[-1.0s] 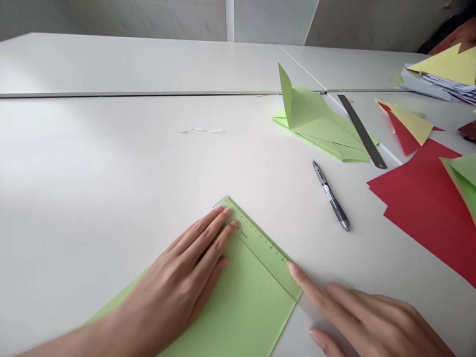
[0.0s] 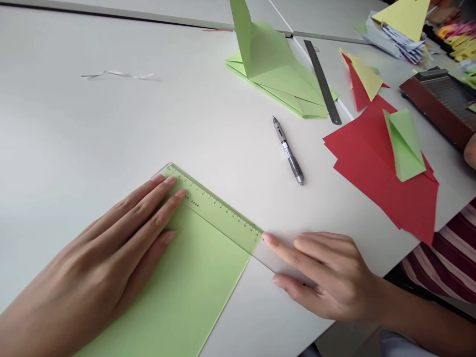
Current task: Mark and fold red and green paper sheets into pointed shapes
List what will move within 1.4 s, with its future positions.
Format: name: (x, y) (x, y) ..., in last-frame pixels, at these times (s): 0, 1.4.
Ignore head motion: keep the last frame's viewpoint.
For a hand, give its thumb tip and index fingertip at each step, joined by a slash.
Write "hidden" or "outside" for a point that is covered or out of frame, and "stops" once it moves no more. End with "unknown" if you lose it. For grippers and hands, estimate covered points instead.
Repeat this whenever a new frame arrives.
light green paper sheet: (175, 293) (141, 334)
left hand: (169, 239)/(189, 198) (165, 315)/(180, 257)

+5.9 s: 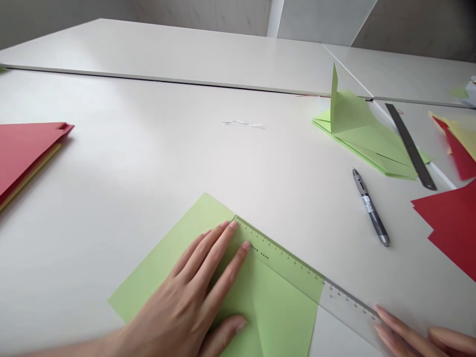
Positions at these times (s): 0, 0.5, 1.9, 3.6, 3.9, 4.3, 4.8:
clear plastic ruler: (324, 294) (355, 263) (266, 329) (253, 333) outside (254, 341) (241, 355)
light green paper sheet: (242, 297) (231, 311) (245, 245) (242, 247) (243, 246) (244, 247) (241, 254)
left hand: (240, 313)/(254, 251) (247, 311)/(245, 247) (201, 265)/(195, 242) (219, 272)/(205, 222) (220, 272)/(206, 221) (219, 273)/(205, 222) (217, 279)/(204, 229)

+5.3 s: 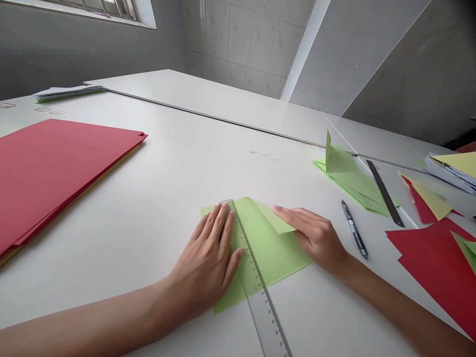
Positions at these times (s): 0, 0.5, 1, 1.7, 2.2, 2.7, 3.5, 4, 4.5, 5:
left hand: (243, 254)/(238, 214) (243, 253)/(237, 215) (243, 251)/(237, 214) (243, 251)/(237, 214) (245, 249)/(238, 212) (243, 245)/(253, 217) (246, 247)/(253, 220) stops
right hand: (301, 222)/(272, 208) (275, 205)/(270, 195) (284, 250)/(250, 227) (281, 252)/(246, 235) (277, 251)/(248, 233) (260, 260)/(249, 230) (309, 268)/(309, 236) (323, 268)/(320, 237) (326, 270)/(321, 239) (277, 278)/(262, 242)

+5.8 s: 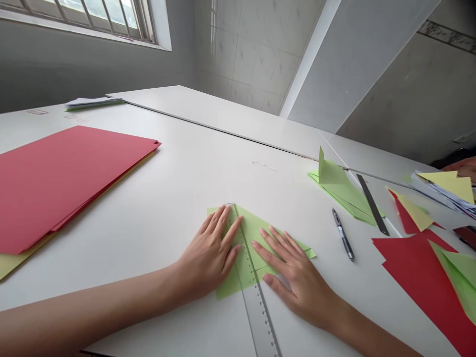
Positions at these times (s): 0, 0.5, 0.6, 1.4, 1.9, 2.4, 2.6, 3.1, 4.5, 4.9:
clear plastic ruler: (253, 297) (253, 297) (253, 297) (253, 297) (257, 299) (258, 293) (258, 296) (258, 295) (249, 281) (249, 282)

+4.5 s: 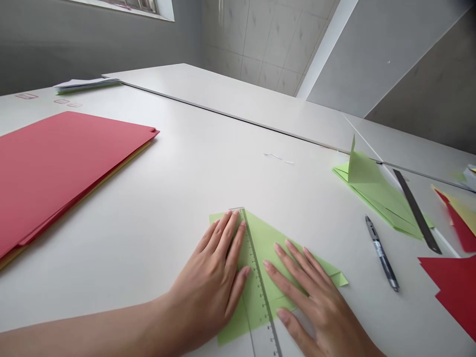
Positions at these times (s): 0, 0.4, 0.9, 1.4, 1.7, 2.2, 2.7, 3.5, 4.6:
clear plastic ruler: (261, 323) (261, 324) (263, 331) (264, 332) (263, 331) (263, 333) (264, 334) (269, 336) (269, 334)
right hand: (280, 304)/(265, 265) (281, 305)/(265, 265) (282, 305)/(266, 264) (300, 282)/(276, 240) (306, 279)/(263, 248) (305, 279)/(259, 251) (304, 279)/(259, 252) (287, 274)/(274, 237) (277, 254)/(267, 222)

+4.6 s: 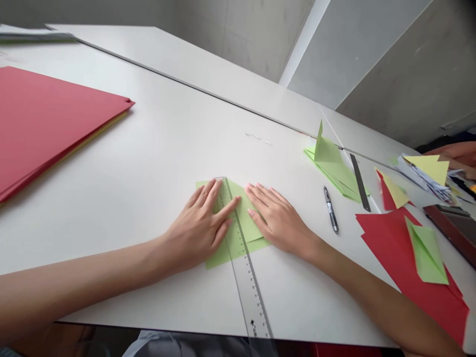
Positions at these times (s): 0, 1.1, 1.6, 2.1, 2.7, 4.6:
clear plastic ruler: (242, 265) (243, 263) (248, 262) (248, 266) (209, 233) (198, 212)
light green paper sheet: (242, 221) (238, 220) (242, 215) (244, 215) (263, 205) (419, 185)
left hand: (230, 219)/(241, 200) (230, 218)/(235, 202) (235, 218)/(240, 193) (229, 214)/(239, 194) (203, 185)/(222, 177) (221, 153)/(228, 162)
right hand: (251, 212)/(244, 190) (230, 196)/(229, 179) (284, 227)/(280, 205) (308, 224)/(298, 214) (321, 201)/(317, 213) (428, 242)/(409, 241)

